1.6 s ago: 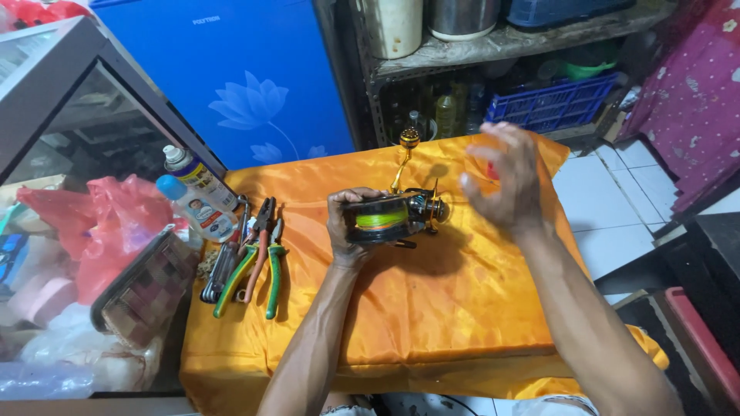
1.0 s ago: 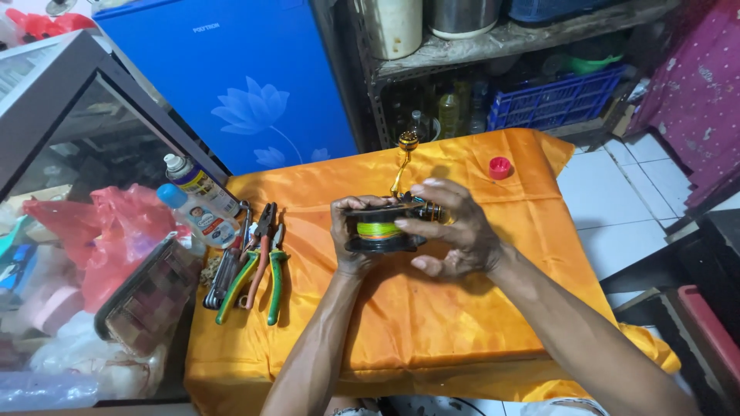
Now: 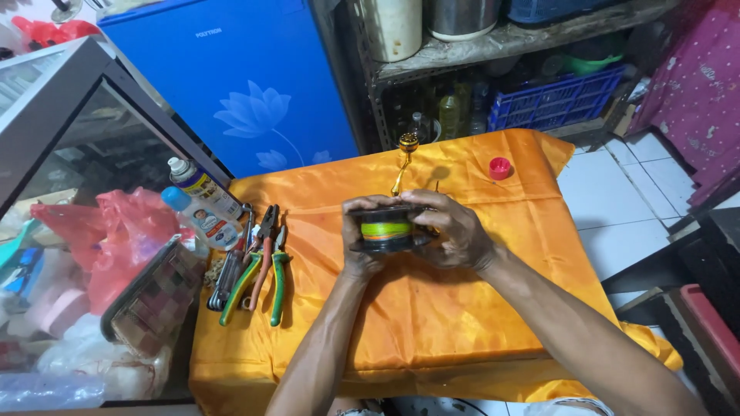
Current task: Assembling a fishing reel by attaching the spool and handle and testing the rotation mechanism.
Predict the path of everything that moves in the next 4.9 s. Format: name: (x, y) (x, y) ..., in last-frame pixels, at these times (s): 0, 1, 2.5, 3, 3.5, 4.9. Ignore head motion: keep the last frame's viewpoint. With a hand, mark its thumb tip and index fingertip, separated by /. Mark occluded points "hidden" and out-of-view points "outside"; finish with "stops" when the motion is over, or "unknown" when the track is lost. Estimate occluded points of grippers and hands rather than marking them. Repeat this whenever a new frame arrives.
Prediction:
black spool of yellow-green fishing line: (386, 229) (394, 214) (399, 214) (391, 214) stops
left hand: (394, 237)/(372, 207) (396, 219)/(368, 198) (402, 223)/(371, 199) (398, 223)/(367, 199) (389, 217)/(366, 204) (399, 220)/(369, 214)
right hand: (404, 249)/(409, 219) (477, 176)/(496, 169) (414, 247)/(403, 216) (416, 251)/(406, 212) (421, 230)/(409, 207) (491, 161)/(502, 156)

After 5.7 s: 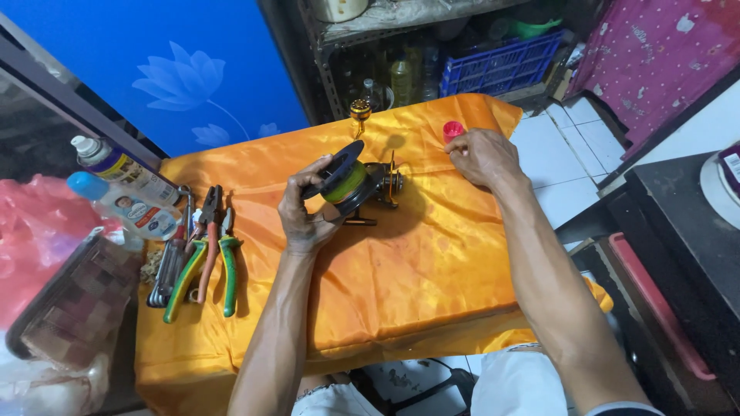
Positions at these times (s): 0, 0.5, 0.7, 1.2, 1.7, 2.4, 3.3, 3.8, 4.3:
black spool of yellow-green fishing line: (345, 183) (345, 177) (346, 173) (350, 175) (360, 170) (344, 179) (358, 187) (363, 190) (348, 184)
left hand: (355, 190)/(322, 187) (356, 192)/(325, 180) (353, 195)/(322, 183) (355, 185)/(330, 179) (358, 188)/(331, 178) (361, 191)/(324, 184) (371, 201)/(335, 188) (379, 205)/(343, 189) (363, 190)/(326, 181)
right hand: (455, 155)/(447, 155) (452, 154)/(452, 151) (446, 142)/(447, 146) (232, 232)/(226, 228) (196, 228)/(199, 222) (446, 142)/(457, 128) (392, 218)/(379, 177) (377, 231)/(362, 195) (452, 141)/(459, 127)

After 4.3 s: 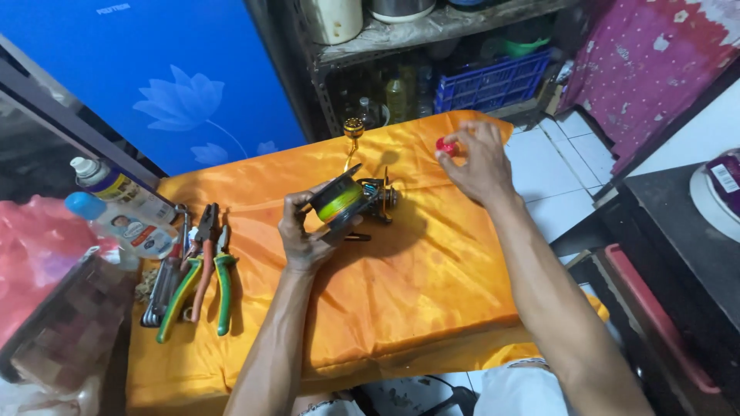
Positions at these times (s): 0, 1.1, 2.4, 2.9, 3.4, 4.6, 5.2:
black spool of yellow-green fishing line: (339, 203) (352, 206) (358, 213) (356, 202) (354, 201) (355, 213) (365, 206)
left hand: (355, 210)/(317, 202) (366, 225)/(330, 200) (374, 234)/(340, 202) (365, 218)/(334, 198) (361, 215)/(331, 200) (370, 226)/(339, 208) (371, 221)/(343, 208)
right hand: (442, 159)/(448, 145) (401, 222)/(388, 182) (382, 239)/(369, 204) (445, 161)/(450, 153) (441, 162)/(448, 152) (379, 227)/(370, 196) (374, 224)/(376, 184)

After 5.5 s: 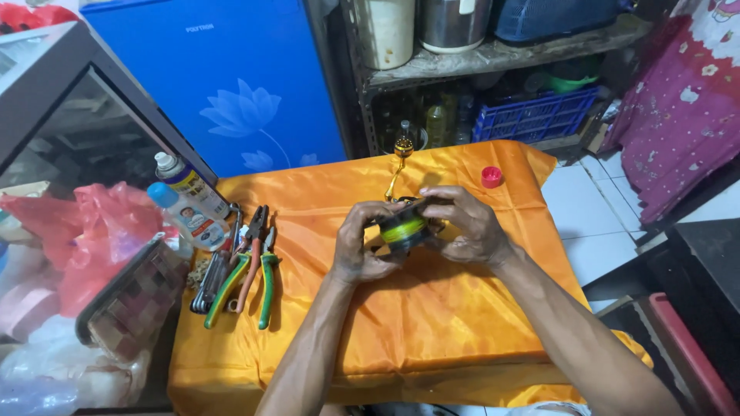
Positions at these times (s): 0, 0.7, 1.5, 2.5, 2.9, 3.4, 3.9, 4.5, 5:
left hand: (412, 240)/(391, 219) (414, 242)/(394, 220) (397, 237)/(369, 217) (403, 241)/(383, 216) (407, 242)/(387, 220) (411, 242)/(394, 223) (411, 249)/(388, 226) (409, 244)/(383, 222) (408, 242)/(390, 214)
right hand: (418, 241)/(421, 212) (415, 257)/(415, 214) (485, 194)/(490, 184) (428, 251)/(410, 219) (428, 249)/(413, 218) (413, 270)/(398, 237) (420, 261)/(410, 223) (422, 242)/(424, 211) (422, 246)/(423, 211)

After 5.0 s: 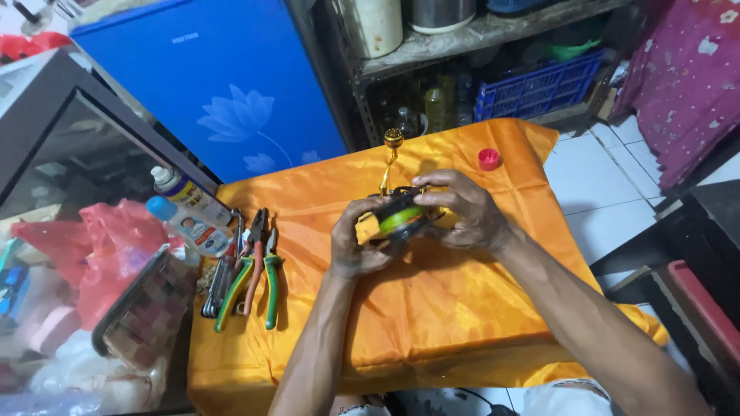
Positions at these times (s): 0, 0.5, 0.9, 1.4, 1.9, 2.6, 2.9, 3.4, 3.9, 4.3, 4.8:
right hand: (415, 234)/(413, 199) (422, 236)/(421, 195) (481, 173)/(490, 164) (477, 171)/(490, 156) (424, 230)/(419, 201) (403, 250)/(396, 216) (410, 234)/(412, 200) (416, 238)/(407, 210) (482, 172)/(488, 163) (477, 171)/(490, 154) (415, 231)/(415, 195)

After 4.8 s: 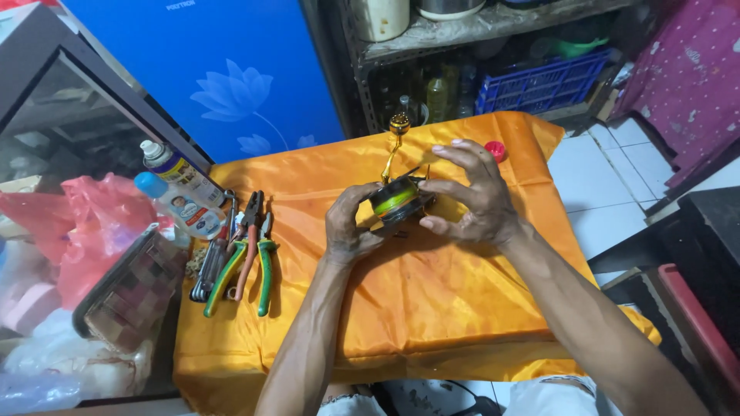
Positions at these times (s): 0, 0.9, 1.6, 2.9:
left hand: (402, 216)/(381, 188) (406, 221)/(383, 190) (416, 225)/(389, 195) (403, 225)/(380, 196)
right hand: (419, 223)/(420, 186) (416, 238)/(410, 203) (423, 218)/(417, 189) (486, 161)/(500, 145)

